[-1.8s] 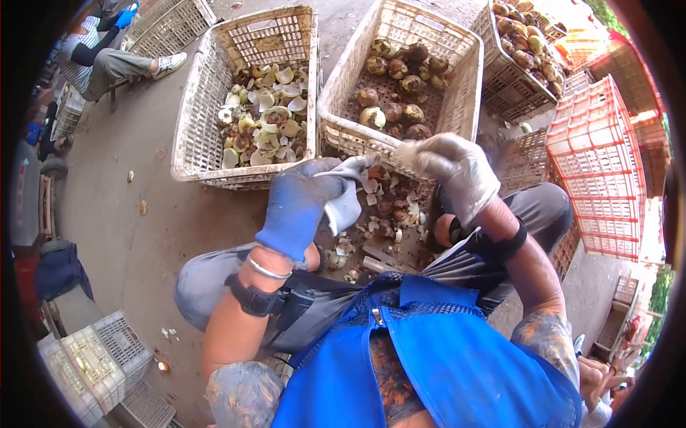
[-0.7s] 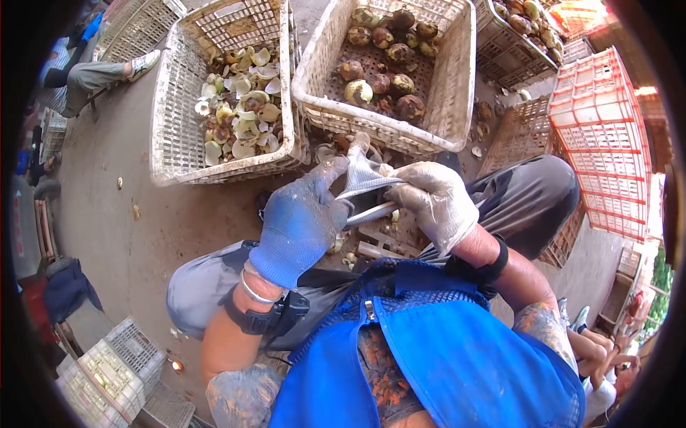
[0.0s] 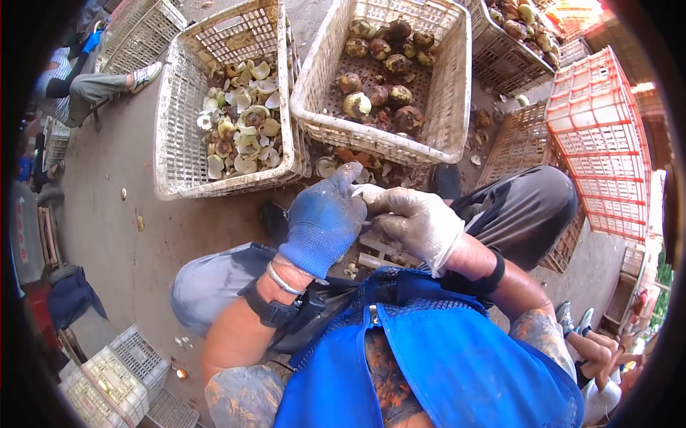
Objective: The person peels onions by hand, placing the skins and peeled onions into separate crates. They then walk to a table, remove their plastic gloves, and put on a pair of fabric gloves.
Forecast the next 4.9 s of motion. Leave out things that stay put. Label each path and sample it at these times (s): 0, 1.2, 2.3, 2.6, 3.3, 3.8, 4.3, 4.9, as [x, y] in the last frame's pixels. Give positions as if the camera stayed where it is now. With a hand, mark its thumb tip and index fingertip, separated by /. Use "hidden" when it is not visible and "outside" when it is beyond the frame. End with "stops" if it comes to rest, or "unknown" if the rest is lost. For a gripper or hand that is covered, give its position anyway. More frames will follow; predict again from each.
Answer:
grey coated work glove: [360, 199] [414, 189] [421, 212] [391, 184] [382, 169] [396, 152] [407, 131] [394, 122]
left hand: [356, 201]/[355, 170] [414, 181]/[414, 176] [416, 197]/[416, 188] [382, 163]/[374, 138] [411, 202]/[429, 185] [423, 209]/[433, 200] [428, 217]/[442, 212] [434, 220]/[445, 213]
right hand: [375, 226]/[364, 207] [406, 113]/[426, 78] [394, 118]/[411, 75] [435, 145]/[412, 145] [395, 180]/[386, 176] [396, 147]/[388, 137] [420, 135]/[394, 108] [404, 68]/[361, 46]

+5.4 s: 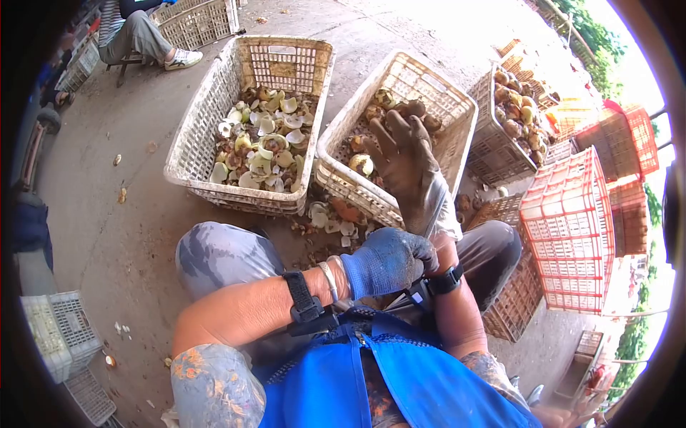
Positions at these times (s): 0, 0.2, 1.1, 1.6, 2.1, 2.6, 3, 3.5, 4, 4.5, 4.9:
grey coated work glove: [412, 173] [408, 175] [407, 185] [409, 185] [401, 201] [395, 199] [430, 196] [437, 214] [430, 222] [425, 216] [434, 196]
left hand: [415, 264]/[429, 267] [410, 264]/[426, 267] [395, 270]/[406, 269] [397, 229]/[380, 214] [406, 264]/[395, 259] [408, 264]/[399, 254] [379, 177]/[379, 133] [380, 191]/[382, 169] [372, 207]/[389, 188] [357, 194]/[359, 182] [393, 211]/[390, 211]
right hand: [429, 140]/[399, 114] [434, 137]/[385, 115] [391, 150]/[373, 144] [386, 169]/[384, 151] [367, 195]/[365, 173] [364, 195]/[359, 164] [450, 164]/[406, 148] [461, 177]/[408, 162] [435, 175]/[389, 178] [443, 172]/[389, 169] [480, 161]/[425, 127]

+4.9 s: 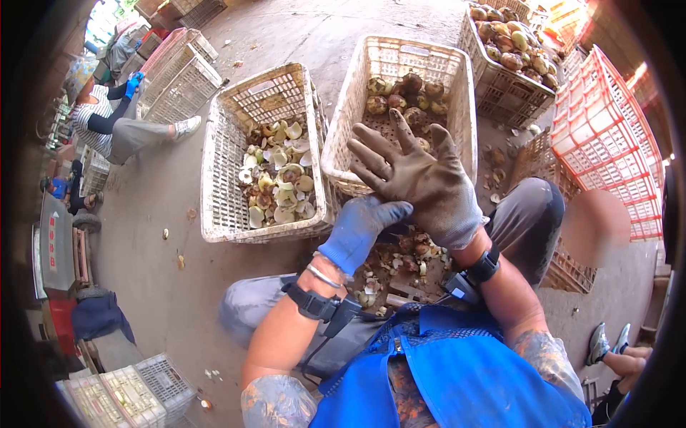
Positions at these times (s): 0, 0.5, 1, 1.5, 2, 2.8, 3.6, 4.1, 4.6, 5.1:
grey coated work glove: [423, 182] [416, 164] [403, 197] [395, 207] [388, 206] [393, 180] [390, 185] [392, 187] [393, 180] [380, 148]
left hand: [399, 206]/[400, 205] [407, 212]/[408, 210] [353, 169]/[358, 164] [344, 174]/[349, 172] [330, 175]/[336, 177] [333, 191]/[341, 192] [344, 203]/[354, 200] [347, 207]/[358, 203] [349, 209]/[358, 208] [370, 218]/[374, 212]
right hand: [455, 126]/[391, 113] [446, 108]/[380, 95] [386, 163]/[351, 143] [369, 176]/[339, 165] [374, 159]/[332, 151] [406, 135]/[367, 126] [387, 159]/[353, 134] [395, 146]/[369, 124] [396, 143]/[352, 128] [386, 104]/[343, 102]

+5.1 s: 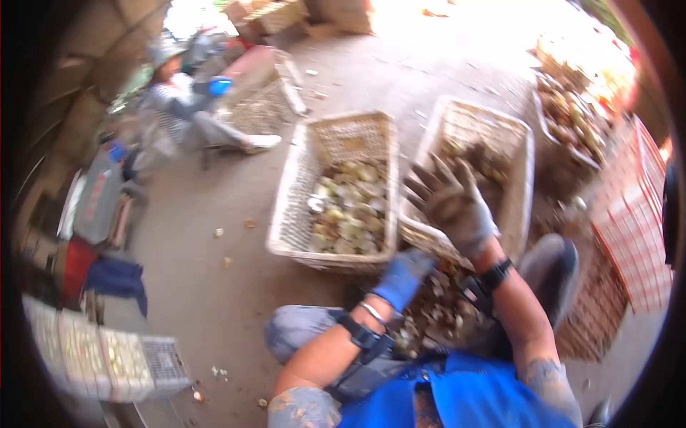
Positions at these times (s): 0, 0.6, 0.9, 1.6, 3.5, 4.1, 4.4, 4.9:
grey coated work glove: [454, 205] [441, 203] [441, 204] [434, 238] [380, 280] [397, 224] [414, 218] [415, 272]
left hand: [432, 263]/[435, 260] [435, 262]/[437, 262] [435, 262]/[437, 258] [397, 217]/[401, 225] [344, 260]/[357, 253] [380, 227]/[388, 224] [399, 218]/[411, 219] [392, 267]/[406, 270]
right hand: [465, 170]/[432, 161] [444, 163]/[410, 159] [444, 166]/[412, 161] [407, 229]/[393, 206] [452, 281]/[452, 281] [455, 260]/[452, 269] [438, 258]/[437, 268] [493, 276]/[488, 277]

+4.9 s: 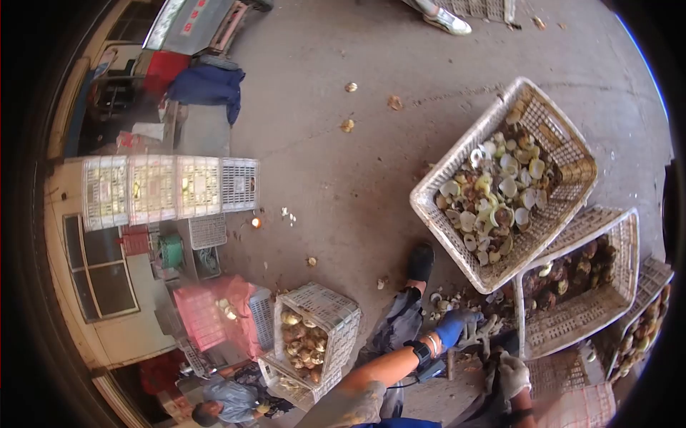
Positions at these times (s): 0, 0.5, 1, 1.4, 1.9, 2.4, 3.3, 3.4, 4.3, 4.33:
grey coated work glove: [482, 332] [339, 300] [302, 330] [244, 213] [199, 145] [184, 103] [161, 137] [152, 138] stops
left hand: [478, 313]/[481, 322] [275, 291]/[284, 295] [248, 317]/[254, 318] [188, 205]/[194, 206] [156, 144]/[159, 143] [150, 111]/[153, 108] [135, 141]/[139, 140] [127, 141]/[130, 141] [126, 150]/[128, 152] [126, 150]/[127, 152]
right hand: [503, 367]/[504, 359] [450, 359]/[454, 355] [290, 266]/[304, 264] [258, 129]/[272, 132] [226, 50]/[237, 50] [221, 46]/[228, 45] [179, 67]/[184, 65] [178, 70]/[183, 67] [180, 74]/[186, 72] [179, 75]/[185, 72]

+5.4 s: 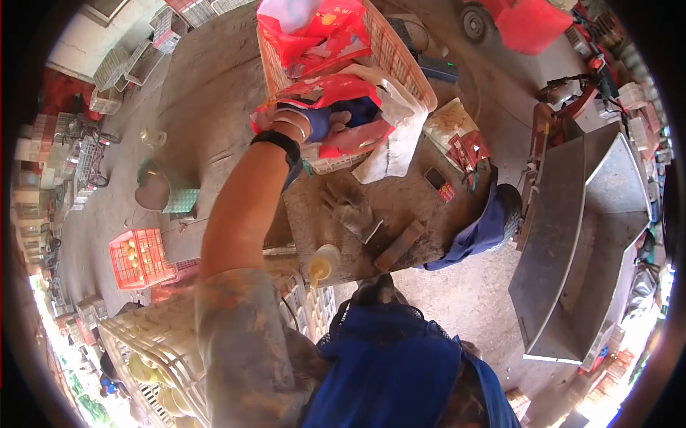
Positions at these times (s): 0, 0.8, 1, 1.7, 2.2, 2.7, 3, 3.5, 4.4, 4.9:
white fabric glove with blue cuff: hidden hidden hidden hidden hidden hidden hidden [339, 129] [385, 138] [460, 145]
left hand: [328, 106]/[333, 109] [351, 115]/[346, 105] [347, 126]/[338, 118] [344, 128]/[328, 104] [351, 95]/[341, 86] [319, 121]/[315, 113] [320, 149]/[314, 143] [338, 160]/[341, 145] [332, 129]/[329, 120] [347, 83]/[342, 72]
right hand: [458, 345]/[458, 342] [450, 351]/[452, 347] [455, 343]/[455, 341] [459, 324]/[459, 319] [457, 327]/[458, 324] [426, 245]/[417, 218] [356, 183]/[333, 166] [347, 126]/[342, 116] [426, 137]/[421, 125] [491, 163]/[472, 148]

